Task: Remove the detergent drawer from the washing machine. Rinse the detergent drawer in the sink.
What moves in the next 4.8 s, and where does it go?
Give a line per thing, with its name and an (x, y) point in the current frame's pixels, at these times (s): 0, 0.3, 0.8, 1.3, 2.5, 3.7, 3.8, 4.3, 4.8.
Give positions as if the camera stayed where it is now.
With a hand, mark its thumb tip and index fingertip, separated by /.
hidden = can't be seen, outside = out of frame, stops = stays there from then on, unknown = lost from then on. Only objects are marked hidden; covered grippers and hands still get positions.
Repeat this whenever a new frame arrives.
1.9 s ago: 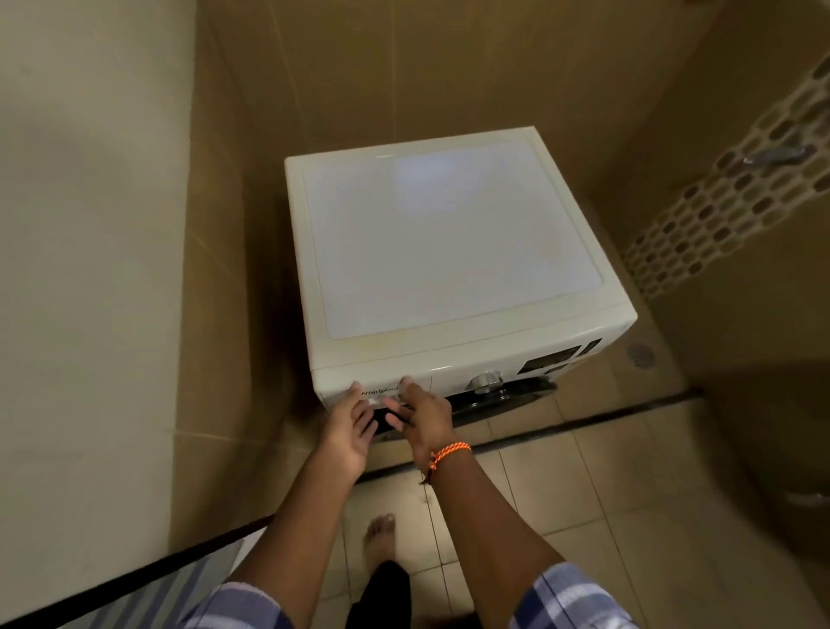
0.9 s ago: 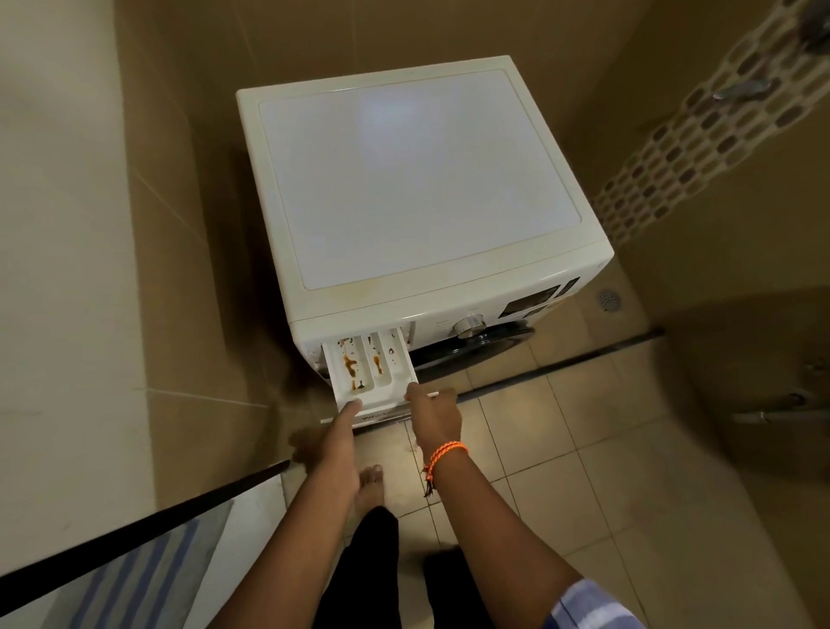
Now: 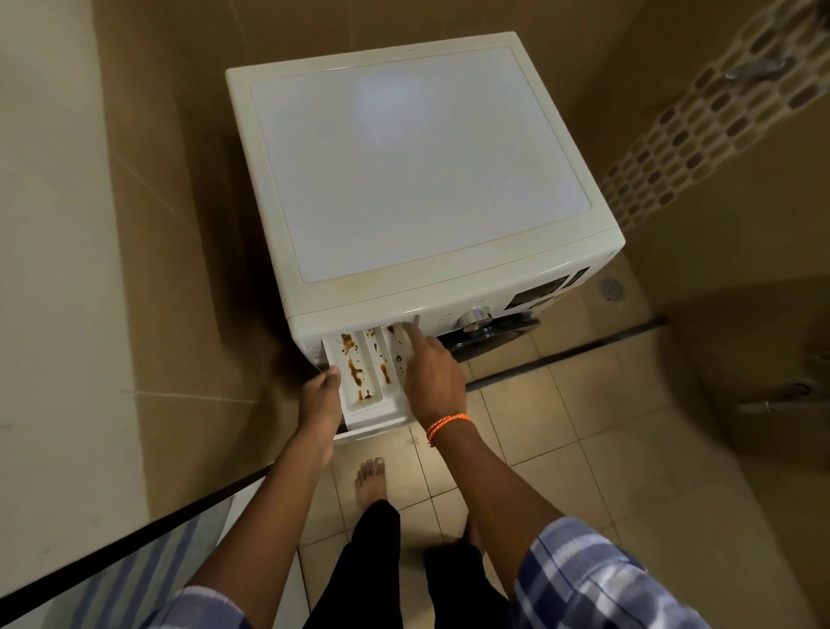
white detergent drawer: (372, 374) (370, 374) (376, 384) (411, 421) outside outside outside outside outside
left hand: (335, 371)/(343, 369) (331, 359)/(339, 358) (337, 378)/(348, 376) (374, 433)/(383, 428) (821, 423)/(825, 434) outside outside outside outside
right hand: (416, 362)/(407, 330) (406, 354)/(391, 322) (408, 369)/(396, 325) (446, 420)/(452, 374) outside outside outside outside outside

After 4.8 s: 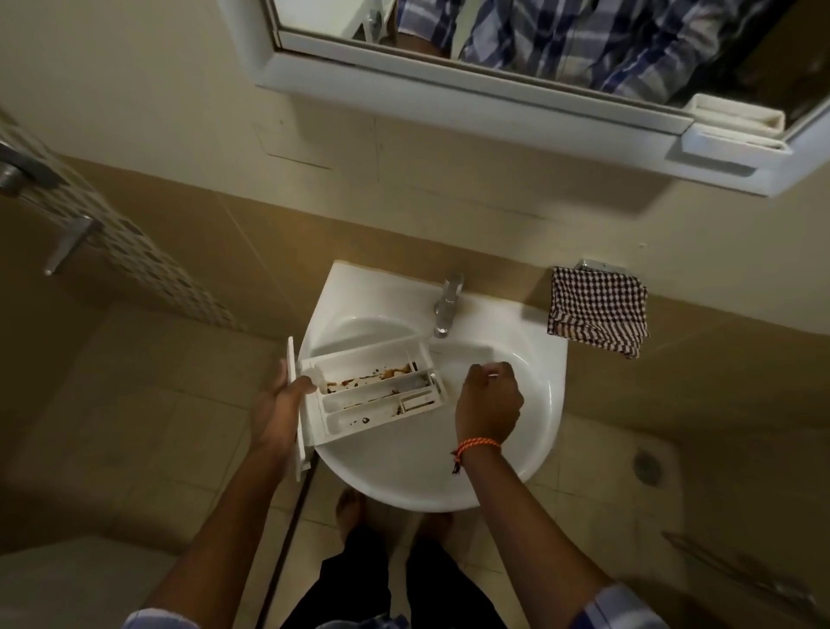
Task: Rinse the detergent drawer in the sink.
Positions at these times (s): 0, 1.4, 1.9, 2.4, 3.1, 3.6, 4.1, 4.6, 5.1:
white detergent drawer: (367, 393) (420, 381) (421, 379) (421, 378) (421, 383) (452, 392) (440, 381) (429, 376) (419, 376)
left hand: (314, 386)/(312, 370) (375, 350)/(383, 332) (376, 347)/(381, 330) (374, 347)/(378, 327) (377, 355)/(381, 329) (415, 352)/(412, 335) (400, 343)/(390, 338) (388, 341)/(377, 333) (385, 344)/(370, 330)
right hand: (482, 371)/(478, 371) (446, 300)/(457, 284) (453, 300)/(456, 285) (453, 299)/(468, 279) (464, 303)/(466, 296) (525, 381)/(535, 361) (512, 366)/(524, 344) (383, 372)/(390, 364) (383, 375)/(391, 374)

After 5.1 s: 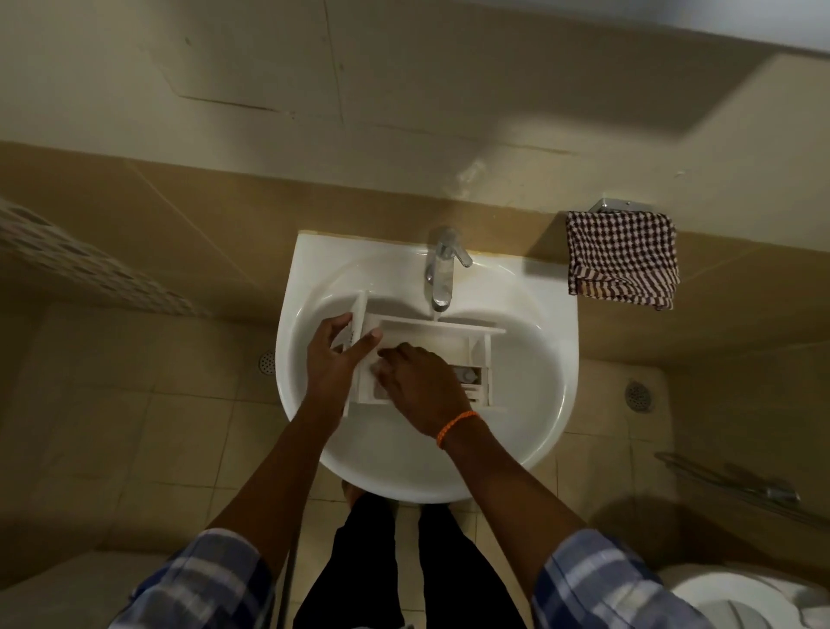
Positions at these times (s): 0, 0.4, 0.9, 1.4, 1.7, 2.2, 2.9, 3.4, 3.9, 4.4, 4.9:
white detergent drawer: (421, 359) (421, 357) (403, 358) (406, 364) (409, 376) (406, 372) (410, 403) (413, 404) (415, 368) stops
left hand: (377, 328)/(355, 313) (382, 325)/(354, 311) (362, 327)/(334, 315) (372, 329)/(336, 315) (374, 352)/(341, 309) (375, 354)/(336, 307) (360, 379)/(330, 371) (382, 372)/(387, 363) (377, 344)/(383, 330) (392, 337)/(397, 317) (387, 335)/(389, 316)
right hand: (380, 365)/(387, 359) (381, 362)/(388, 360) (421, 343)/(427, 360) (431, 347)/(437, 369) (433, 350)/(435, 359) (390, 352)/(390, 369) (461, 396)/(517, 368) (447, 367)/(454, 311) (447, 334)/(457, 277) (461, 334)/(491, 286) (424, 392)/(422, 362)

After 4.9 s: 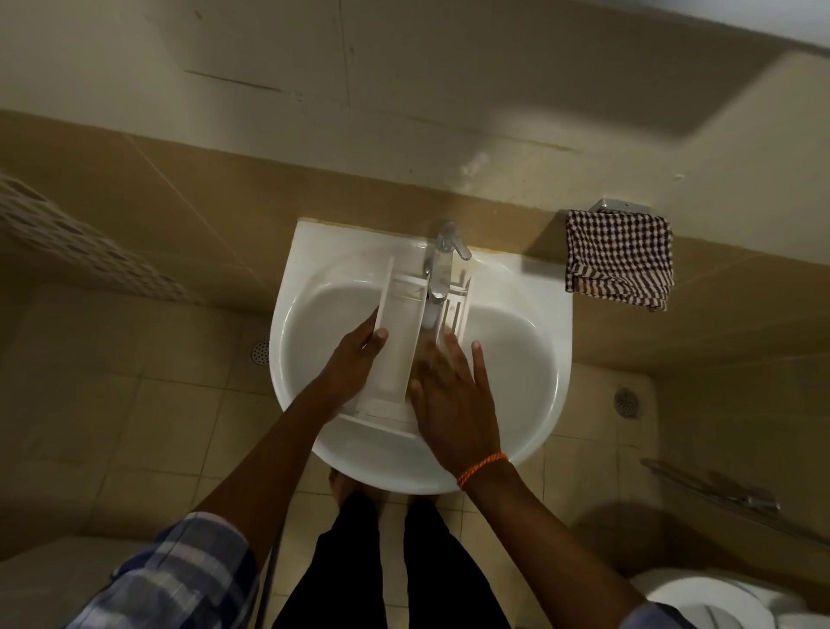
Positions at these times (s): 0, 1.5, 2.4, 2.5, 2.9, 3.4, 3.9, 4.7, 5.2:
white detergent drawer: (414, 357) (408, 357) (398, 356) (398, 353) (402, 354) (402, 352) (398, 367) (396, 371) (440, 374)
left hand: (383, 325)/(386, 307) (378, 327)/(381, 304) (362, 327)/(365, 307) (364, 327)/(368, 308) (374, 325)/(374, 300) (374, 325)/(374, 301) (375, 319)/(383, 306) (364, 359)/(366, 343) (412, 372)/(415, 371)
right hand: (418, 382)/(417, 353) (438, 368)/(415, 359) (438, 356)/(427, 347) (427, 365)/(418, 350) (440, 371)/(424, 350) (440, 382)/(420, 359) (475, 363)/(454, 354) (431, 317)/(417, 332) (429, 303)/(433, 329)

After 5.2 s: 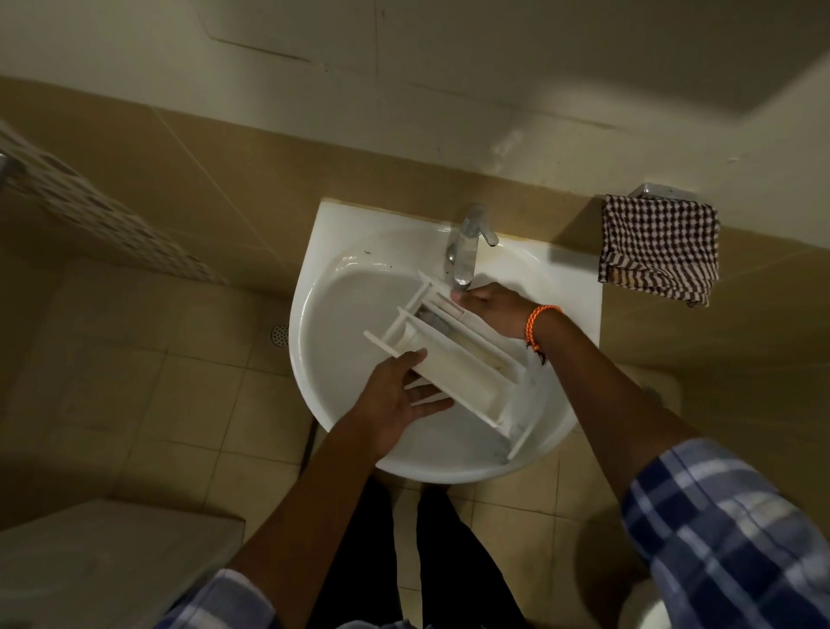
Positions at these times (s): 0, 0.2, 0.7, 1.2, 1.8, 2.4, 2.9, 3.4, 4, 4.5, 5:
white detergent drawer: (460, 363) (466, 363) (477, 362) (449, 346) (448, 342) (442, 335) stops
left hand: (431, 359)/(434, 358) (434, 372)/(440, 367) (436, 378)/(450, 378) (430, 380)/(426, 362) (419, 374)/(429, 368) (415, 362)/(421, 355) (414, 344)/(416, 336) (413, 349)/(418, 338) (416, 347)/(415, 337) (413, 317)/(412, 319) (411, 317)/(404, 318)
right hand: (452, 290)/(455, 317) (442, 299)/(449, 320) (488, 311)/(481, 303) (461, 307)/(453, 308) (426, 339)/(433, 315) (470, 335)/(470, 324) (458, 315)/(461, 305) (428, 313)/(439, 306) (438, 320)/(439, 305) (488, 319)/(466, 317) (471, 288)/(449, 297)

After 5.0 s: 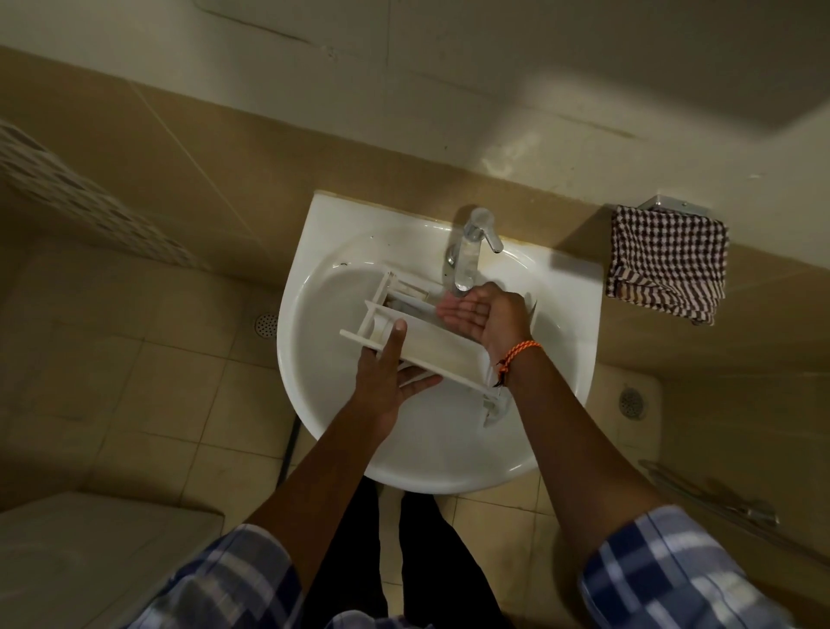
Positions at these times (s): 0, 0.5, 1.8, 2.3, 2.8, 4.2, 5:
white detergent drawer: (441, 337) (443, 333) (441, 335) (424, 332) (394, 337) (390, 349) (467, 373)
left hand: (408, 323)/(399, 321) (392, 321)/(399, 322) (391, 325)/(397, 326) (366, 323)/(377, 324) (365, 334)/(333, 314) (431, 364)/(353, 338) (509, 421)/(467, 371)
right hand: (471, 294)/(448, 302) (426, 333)/(416, 315) (429, 339)/(437, 331) (431, 344)/(420, 325) (472, 300)/(457, 302) (446, 363)/(437, 327) (505, 339)/(485, 342)

